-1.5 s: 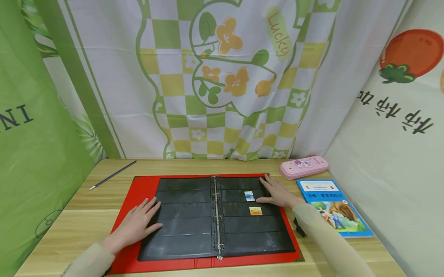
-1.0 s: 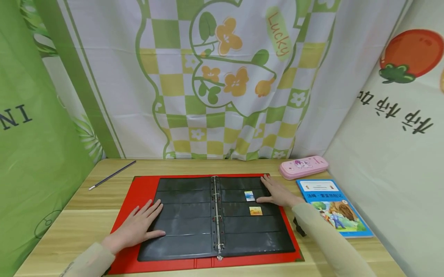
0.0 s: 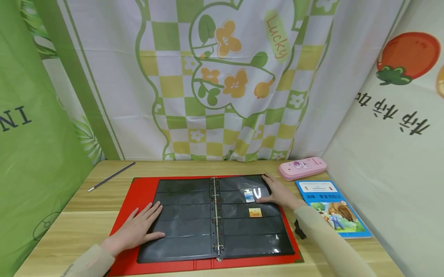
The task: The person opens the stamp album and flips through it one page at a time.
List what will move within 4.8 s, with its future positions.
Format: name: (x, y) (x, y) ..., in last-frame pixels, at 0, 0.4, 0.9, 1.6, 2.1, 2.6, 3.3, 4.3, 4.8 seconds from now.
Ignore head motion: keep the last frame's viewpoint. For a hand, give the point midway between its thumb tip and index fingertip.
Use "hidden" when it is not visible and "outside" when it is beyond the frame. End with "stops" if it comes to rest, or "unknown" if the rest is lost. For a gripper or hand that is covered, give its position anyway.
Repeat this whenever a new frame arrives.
black album page with blue and orange stamps: (251, 213) (251, 213) (250, 207) (239, 195) (230, 194) (226, 194) (220, 198) (184, 210) (180, 215)
right hand: (262, 187) (272, 190) (273, 176) (248, 153) (230, 149) (221, 149) (216, 149) (254, 181) (258, 187)

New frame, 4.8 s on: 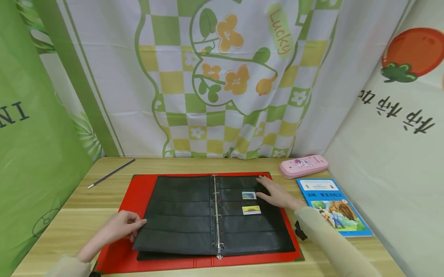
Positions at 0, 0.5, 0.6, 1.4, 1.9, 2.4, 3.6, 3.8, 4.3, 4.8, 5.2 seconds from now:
black album page with blue-green and yellow stamps: (251, 212) (251, 212) (251, 212) (251, 212) (251, 212) (251, 212) (251, 202) (248, 198) (237, 193) (232, 193) (228, 194)
left hand: (147, 227) (150, 232) (150, 231) (172, 220) unknown
right hand: (259, 185) (260, 188) (260, 187) (262, 186) (261, 186) (262, 184) (273, 170) (267, 162) (248, 150) (233, 146) (226, 146)

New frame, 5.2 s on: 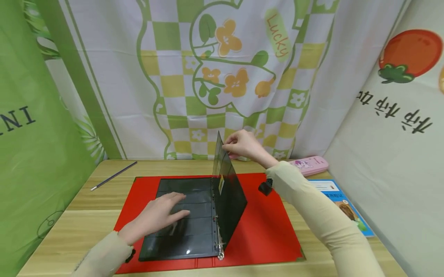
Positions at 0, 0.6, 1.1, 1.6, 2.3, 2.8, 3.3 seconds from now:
black album page with blue-green and yellow stamps: (228, 194) (224, 195) (220, 198) (204, 196) (185, 207) (180, 213) hidden
left hand: (191, 204) (225, 184) (222, 187) (194, 191) (156, 207) (147, 226) unknown
right hand: (226, 148) (218, 147) (216, 148) (225, 156) (242, 203) (242, 207) unknown

